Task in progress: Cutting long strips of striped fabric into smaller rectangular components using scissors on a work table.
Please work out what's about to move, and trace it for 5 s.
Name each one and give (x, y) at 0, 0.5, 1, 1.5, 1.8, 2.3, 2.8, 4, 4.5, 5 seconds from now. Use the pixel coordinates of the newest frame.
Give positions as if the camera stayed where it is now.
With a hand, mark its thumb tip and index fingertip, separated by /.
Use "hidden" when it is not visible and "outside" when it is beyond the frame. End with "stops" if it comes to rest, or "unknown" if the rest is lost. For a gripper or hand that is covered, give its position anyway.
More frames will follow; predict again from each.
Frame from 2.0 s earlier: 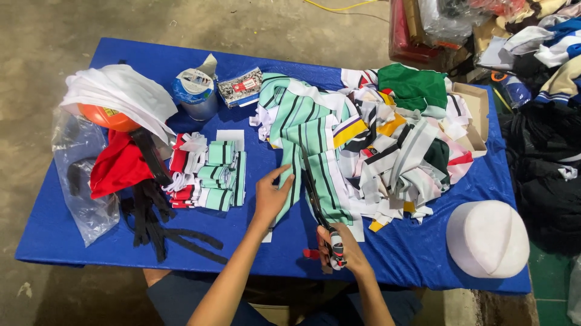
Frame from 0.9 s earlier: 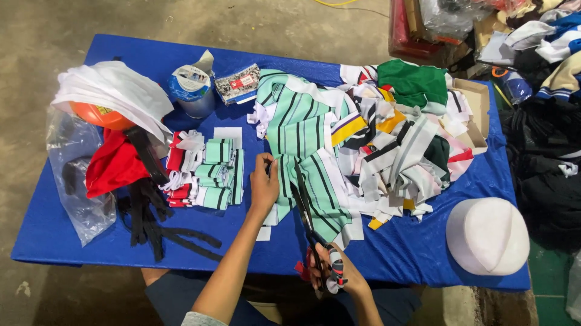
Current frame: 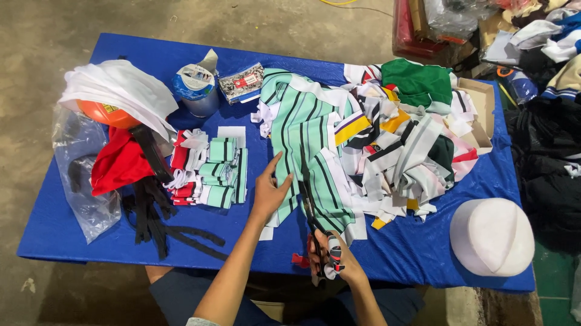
large black scissors with cloth-wrapped handles: (312, 223) (311, 226) (309, 235) (307, 224) stops
left hand: (291, 174)/(281, 151) (290, 175)/(277, 149) (290, 175)/(280, 151) (288, 177)/(278, 152) (288, 177)/(277, 151) (288, 178)/(276, 152) (281, 180)/(272, 162) (290, 175)/(279, 176) (290, 178)/(276, 163) (293, 185)/(291, 175)
right hand: (319, 253)/(317, 241) (316, 232)/(311, 260) (310, 240)/(312, 266) (311, 231)/(308, 255) (309, 229)/(307, 254) (302, 231)/(307, 256) (311, 229)/(308, 253) (311, 231)/(310, 254) (312, 231)/(310, 252) (307, 233)/(308, 257)

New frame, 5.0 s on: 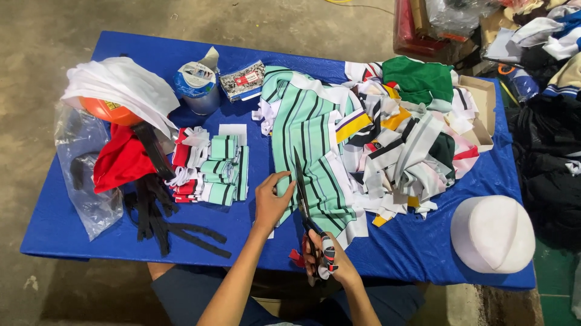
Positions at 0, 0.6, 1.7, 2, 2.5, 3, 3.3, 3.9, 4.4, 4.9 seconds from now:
large black scissors with cloth-wrapped handles: (307, 220) (307, 220) (306, 220) (306, 219) (306, 219) (305, 218) (303, 217) (303, 212) stops
right hand: (307, 229)/(308, 253) (309, 229)/(311, 253) (303, 229)/(311, 256) (309, 228)/(311, 254) (306, 227)/(307, 252) (302, 228)/(309, 255) (299, 229)/(310, 256) (299, 221)/(305, 248) (297, 221)/(306, 247) (294, 217)/(304, 243)

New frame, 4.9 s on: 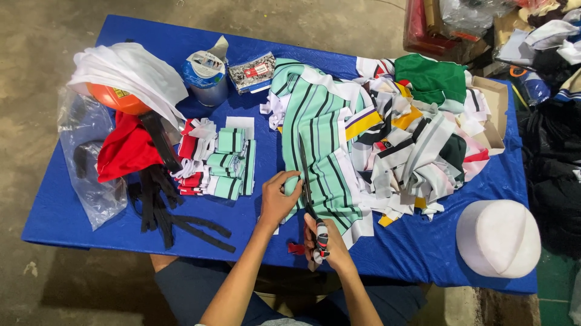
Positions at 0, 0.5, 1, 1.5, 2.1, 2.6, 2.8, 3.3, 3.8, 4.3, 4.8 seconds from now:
left hand: (300, 181)/(302, 174) (300, 181)/(302, 175) (299, 182)/(301, 175) (287, 158)/(271, 158) (292, 149)/(289, 149) stops

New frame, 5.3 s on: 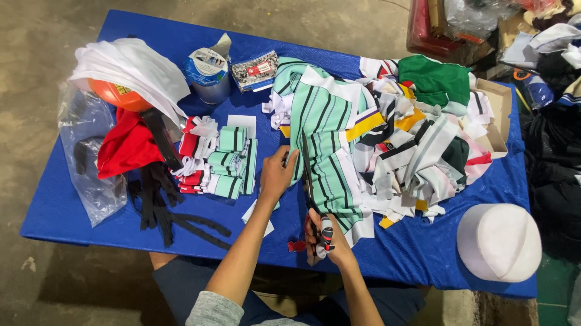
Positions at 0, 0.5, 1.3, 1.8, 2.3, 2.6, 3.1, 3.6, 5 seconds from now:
large black scissors with cloth-wrapped handles: (311, 201) (333, 226) (332, 222) (333, 219) (331, 216) (329, 214) (329, 215) (329, 214) (325, 209)
left hand: (294, 151)/(295, 155) (317, 169)/(317, 168) (306, 145)/(310, 130) (300, 157)/(279, 153) (305, 172)/(294, 163) (303, 173)/(296, 166) (304, 175)/(304, 170) stops
right hand: (311, 211)/(311, 238) (344, 234)/(333, 252) (329, 234)/(338, 260) (330, 231)/(340, 258) (329, 227)/(340, 252) (329, 226)/(340, 251) (326, 227)/(340, 251) (327, 227)/(339, 251) (321, 243)/(320, 240)

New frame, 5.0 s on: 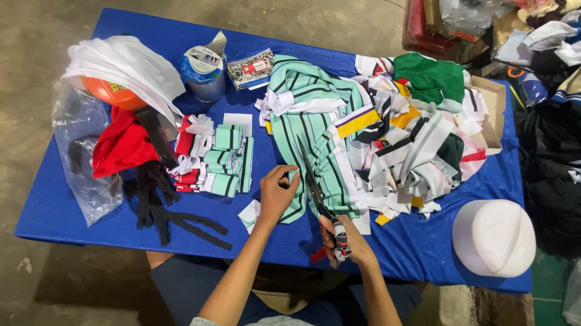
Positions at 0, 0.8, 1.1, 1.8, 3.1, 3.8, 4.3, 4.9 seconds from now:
large black scissors with cloth-wrapped handles: (321, 206) (320, 203) (320, 202) (319, 199) (316, 198) (314, 195) (320, 197) (325, 199)
left hand: (297, 174)/(298, 169) (296, 174)/(298, 168) (296, 174)/(297, 169) (294, 175)/(299, 167) (291, 175)/(298, 167) (291, 177)/(298, 169) (291, 156)/(279, 161) (284, 148)/(283, 140)
right hand: (318, 240)/(317, 237) (317, 242)/(315, 233) (315, 241)/(316, 233) (314, 236)/(316, 229) (311, 209)/(318, 228) (309, 202)/(319, 227) (308, 210)/(316, 227) (317, 213)/(325, 232)

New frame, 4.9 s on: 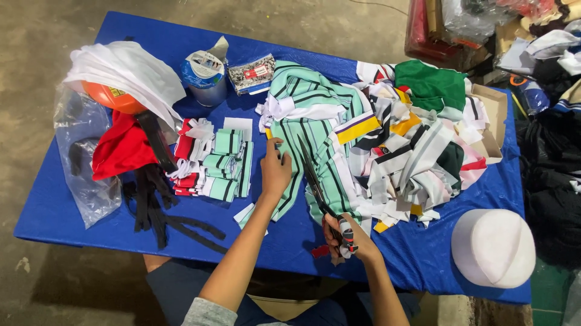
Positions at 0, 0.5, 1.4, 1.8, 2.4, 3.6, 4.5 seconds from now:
large black scissors with cloth-wrapped handles: (323, 206) (320, 204) (315, 200) (315, 200) (313, 200) (317, 208) (320, 213)
left hand: (284, 154)/(283, 147) (298, 162)/(294, 150) (291, 163)/(294, 152) (292, 165)/(294, 153) (292, 166)/(294, 153) (295, 179)/(295, 153) (299, 164)/(295, 129)
right hand: (315, 221)/(323, 239) (310, 222)/(318, 242) (306, 230)/(306, 230) (306, 227)/(307, 228) (309, 224)/(313, 226) (326, 231)/(327, 229) (321, 233)/(324, 232)

